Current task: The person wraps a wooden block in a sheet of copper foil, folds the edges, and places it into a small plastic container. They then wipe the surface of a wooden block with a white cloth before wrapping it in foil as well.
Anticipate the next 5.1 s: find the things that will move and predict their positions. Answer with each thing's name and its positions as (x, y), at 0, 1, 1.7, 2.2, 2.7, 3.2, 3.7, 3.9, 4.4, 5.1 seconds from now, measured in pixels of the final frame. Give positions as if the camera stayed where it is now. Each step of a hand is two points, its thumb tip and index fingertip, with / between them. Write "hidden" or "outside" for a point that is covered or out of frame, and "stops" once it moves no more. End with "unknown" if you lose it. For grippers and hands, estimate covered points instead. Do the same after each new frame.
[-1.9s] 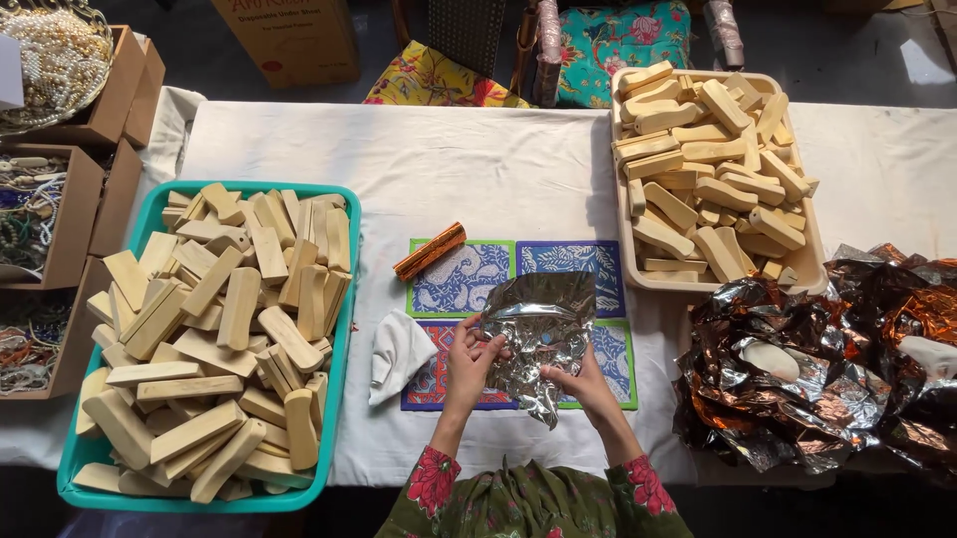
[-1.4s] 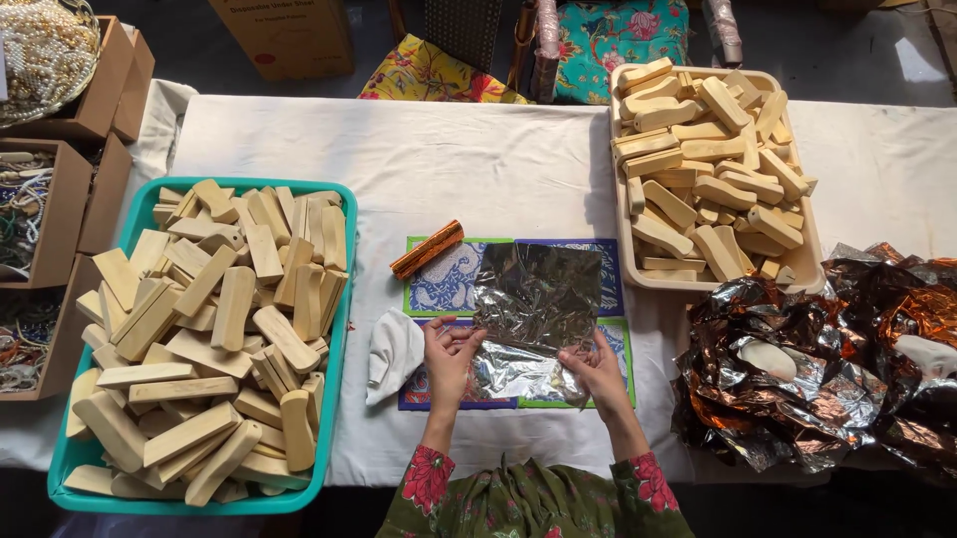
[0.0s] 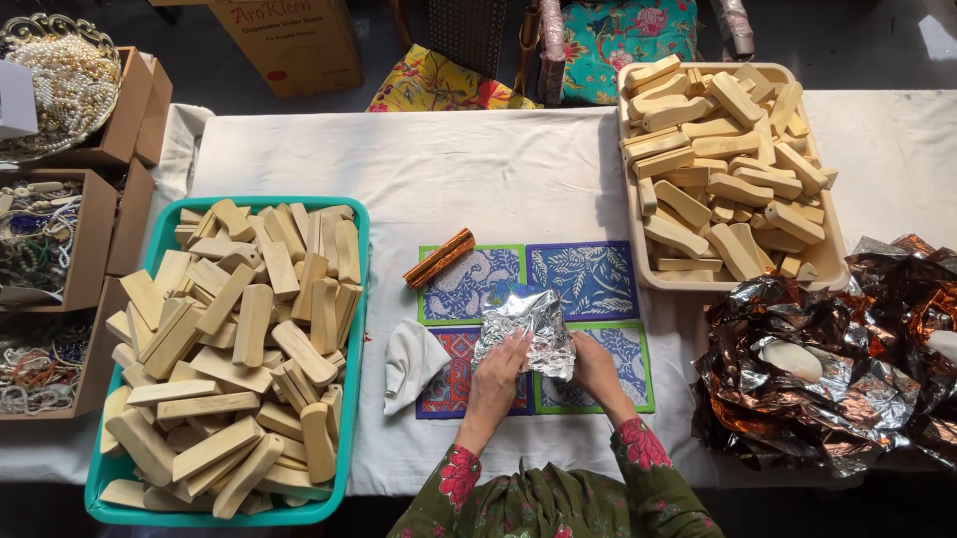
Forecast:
copper and silver foil sheet: (525, 329) (519, 323) (496, 313) (523, 312) (532, 313) stops
left hand: (513, 360)/(529, 331) (513, 375)/(501, 347) (506, 375)/(500, 347) (511, 371)/(506, 342) (517, 375)/(519, 345) (521, 381)/(511, 356) (520, 382)/(519, 375) (522, 374)/(519, 366) (522, 365)/(520, 356) (521, 373)/(516, 349)
right hand: (571, 355)/(559, 338) (549, 373)/(548, 346) (534, 384)/(530, 350) (550, 369)/(548, 334) (547, 375)/(540, 341) (549, 373)/(545, 336) (550, 373)/(547, 337) (547, 373)/(551, 336) (555, 372)/(552, 345) (553, 369)/(554, 348)

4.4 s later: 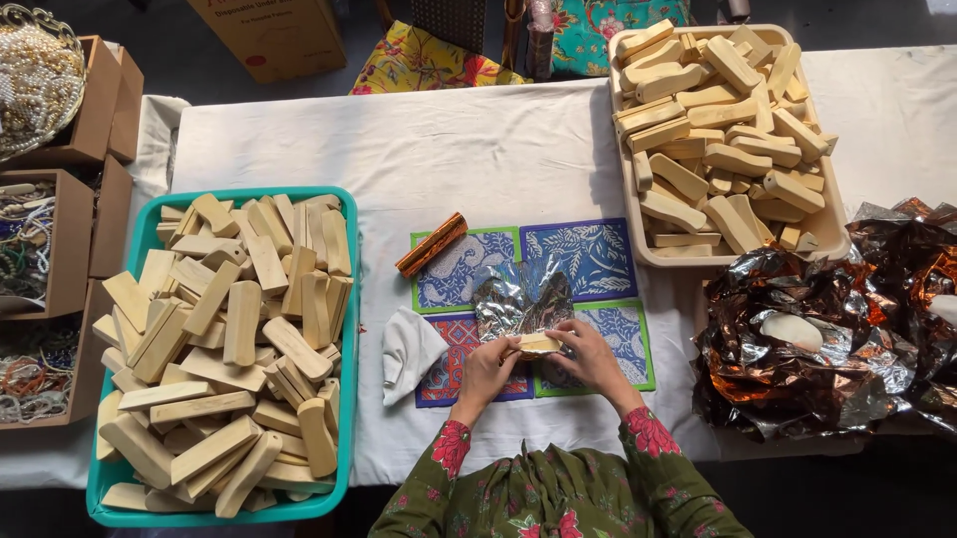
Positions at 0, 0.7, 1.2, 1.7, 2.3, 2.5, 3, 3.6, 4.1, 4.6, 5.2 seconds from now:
left hand: (517, 352)/(515, 343) (516, 360)/(509, 336) (522, 355)/(517, 340) (520, 352)/(516, 340) (519, 365)/(518, 342) (515, 359)/(516, 338) (519, 338)/(514, 323) (525, 350)/(513, 316) (527, 364)/(527, 333) stops
right hand: (550, 357)/(546, 331) (548, 355)/(549, 333) (570, 352)/(571, 341) (532, 373)/(526, 356) (539, 361)/(531, 335) (541, 358)/(531, 332) (535, 342)/(527, 319) (535, 355)/(532, 330) stops

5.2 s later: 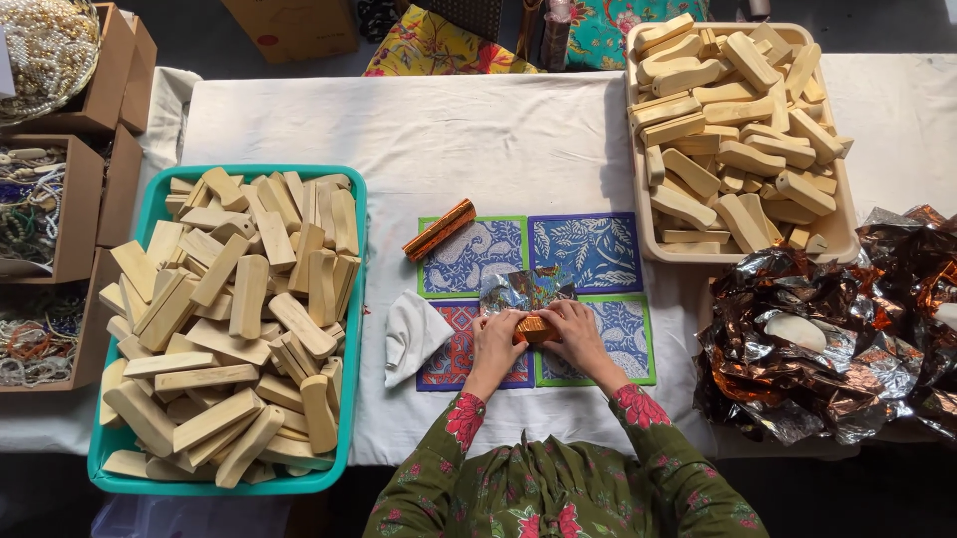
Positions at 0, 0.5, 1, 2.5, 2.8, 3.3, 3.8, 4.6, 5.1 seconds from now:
copper and silver foil sheet: (529, 306) (525, 310) (523, 321) (530, 312) (530, 311) (530, 308) (527, 308) (535, 329) (541, 331)
left hand: (527, 344)/(527, 314) (521, 349)/(504, 310) (484, 327)/(475, 315) (522, 341)/(519, 317) (522, 341)/(515, 312) (519, 329)/(517, 306) (515, 321)/(509, 301) (529, 336)/(535, 330) (526, 343)/(539, 350)
right hand: (544, 344)/(537, 310) (547, 343)/(539, 311) (546, 355)/(540, 321) (550, 342)/(543, 313) (547, 335)/(548, 312) (544, 325)/(547, 300) (544, 316)/(545, 298) (553, 323)/(552, 306) (555, 328)/(551, 324)

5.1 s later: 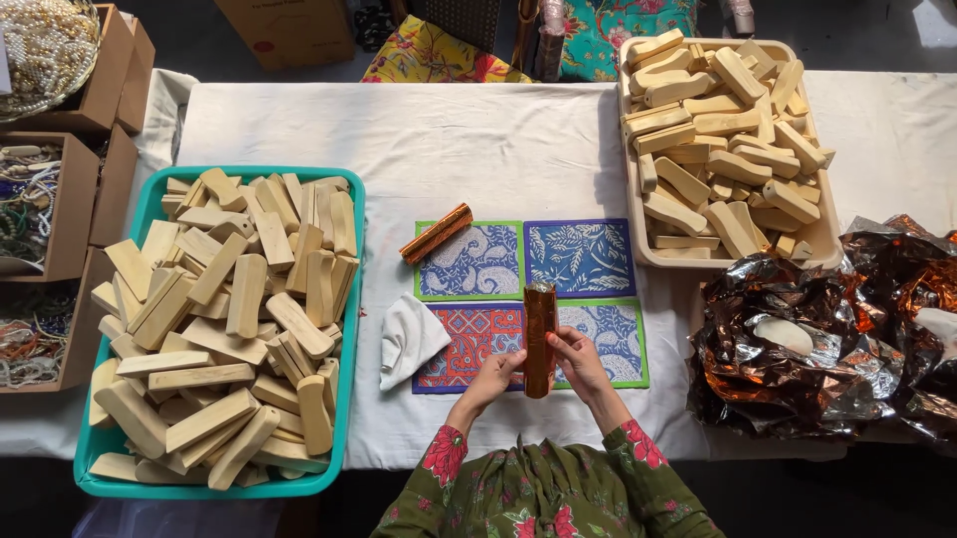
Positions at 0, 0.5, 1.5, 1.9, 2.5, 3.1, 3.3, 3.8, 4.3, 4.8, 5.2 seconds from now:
copper and silver foil sheet: (538, 341) (522, 361) (539, 359) (547, 359) (546, 361) (538, 356) (535, 354) (531, 349) (519, 323) (457, 257) (444, 251)
left hand: (524, 353)/(536, 360) (520, 364)/(512, 358) (526, 372)/(527, 352) (528, 372)/(530, 353) (528, 373)/(530, 354) (527, 369)/(528, 349) (525, 372)/(525, 344) (514, 368)/(517, 335) (504, 343)/(484, 310) (443, 271)/(420, 265) (433, 262)/(384, 269)
right hand: (553, 338)/(548, 334) (530, 373)/(535, 356) (546, 354)/(555, 341) (583, 351)/(586, 354) (581, 362)/(584, 351) (553, 381)/(553, 345) (553, 373)/(551, 340) (554, 362)/(548, 327) (541, 334)/(542, 302) (477, 253)/(480, 243) (462, 239)/(465, 234)

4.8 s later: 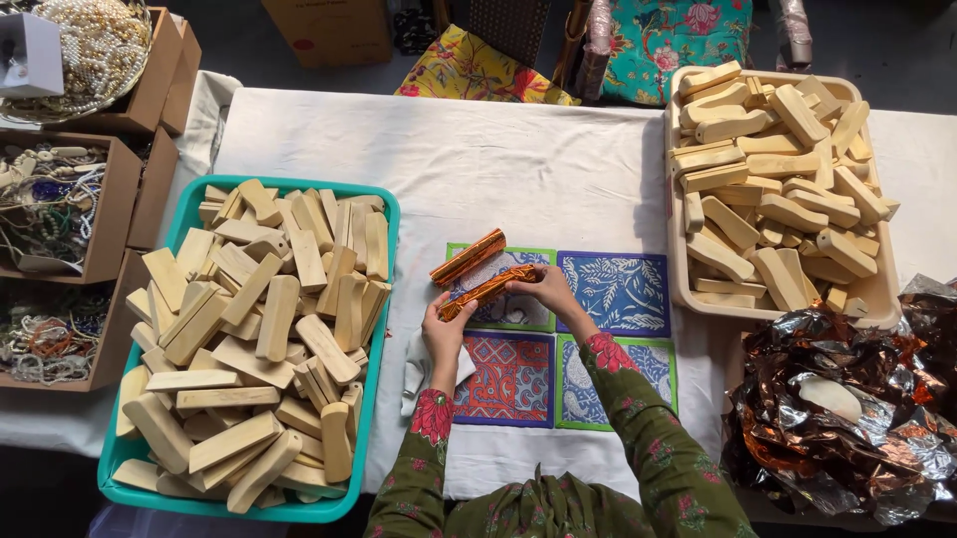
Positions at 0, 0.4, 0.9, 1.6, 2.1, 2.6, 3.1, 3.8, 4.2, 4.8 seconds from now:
copper and silver foil sheet: (487, 290) (475, 281) stops
white cloth: (423, 374) (423, 374) (423, 374) (431, 357) (455, 366) (573, 445) (558, 399) (611, 382) (599, 377) (594, 380)
left hand: (472, 302)/(448, 293) (462, 290)/(411, 292) (458, 281)/(413, 280) (478, 350)/(450, 339) (460, 389)/(450, 384) (564, 448)/(557, 428) (575, 442)/(567, 413) (537, 488)/(538, 479) (372, 537)/(360, 526) outside
right hand: (508, 287)/(511, 274) (493, 270)/(496, 263) (491, 261)/(511, 240) (560, 341)/(571, 323) (593, 409)/(604, 389) (568, 445)/(562, 422) (555, 407)/(566, 385) (566, 397)/(580, 361) (567, 396)/(572, 359) (568, 386)/(573, 359)

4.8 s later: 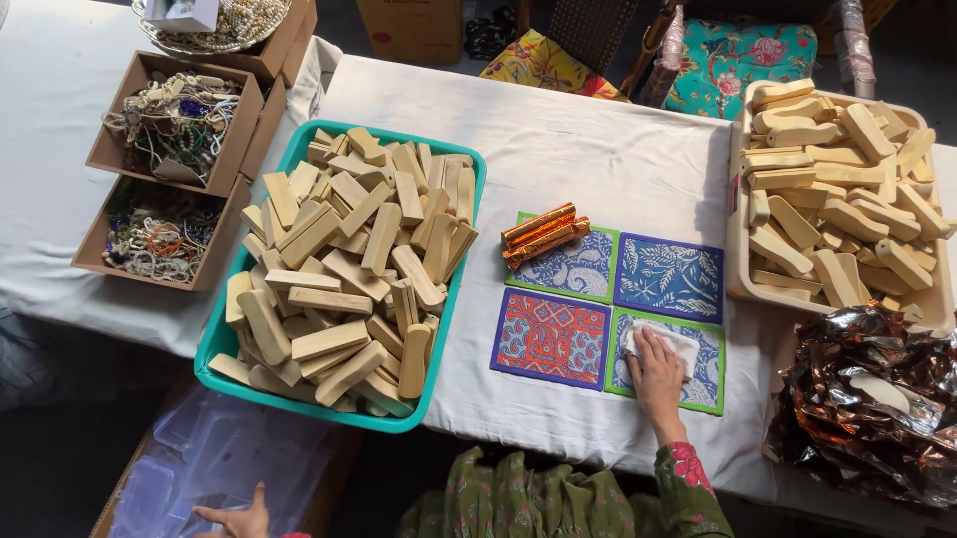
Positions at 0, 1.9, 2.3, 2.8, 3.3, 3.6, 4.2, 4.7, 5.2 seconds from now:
white cloth: (662, 348) (684, 370) (687, 411) (722, 344) (627, 297) (624, 313) (618, 318) (638, 308) (660, 302)
small clear plastic container: (218, 516) (298, 390) (669, 329) (666, 322) (652, 314) (656, 310) (659, 314) (656, 312) (647, 313)
left hand: (268, 476)/(182, 506) (377, 428)/(333, 432) (621, 366)/(646, 345) (631, 350)/(581, 297) (616, 351)/(601, 284) stops
right hand: (629, 358)/(637, 332) (719, 364)/(716, 351) (728, 408)/(720, 392) (740, 342)/(743, 329) (629, 300)/(638, 272) (624, 343)/(621, 311) (618, 334)/(617, 304) (637, 325)/(637, 292) (657, 318)/(657, 295)

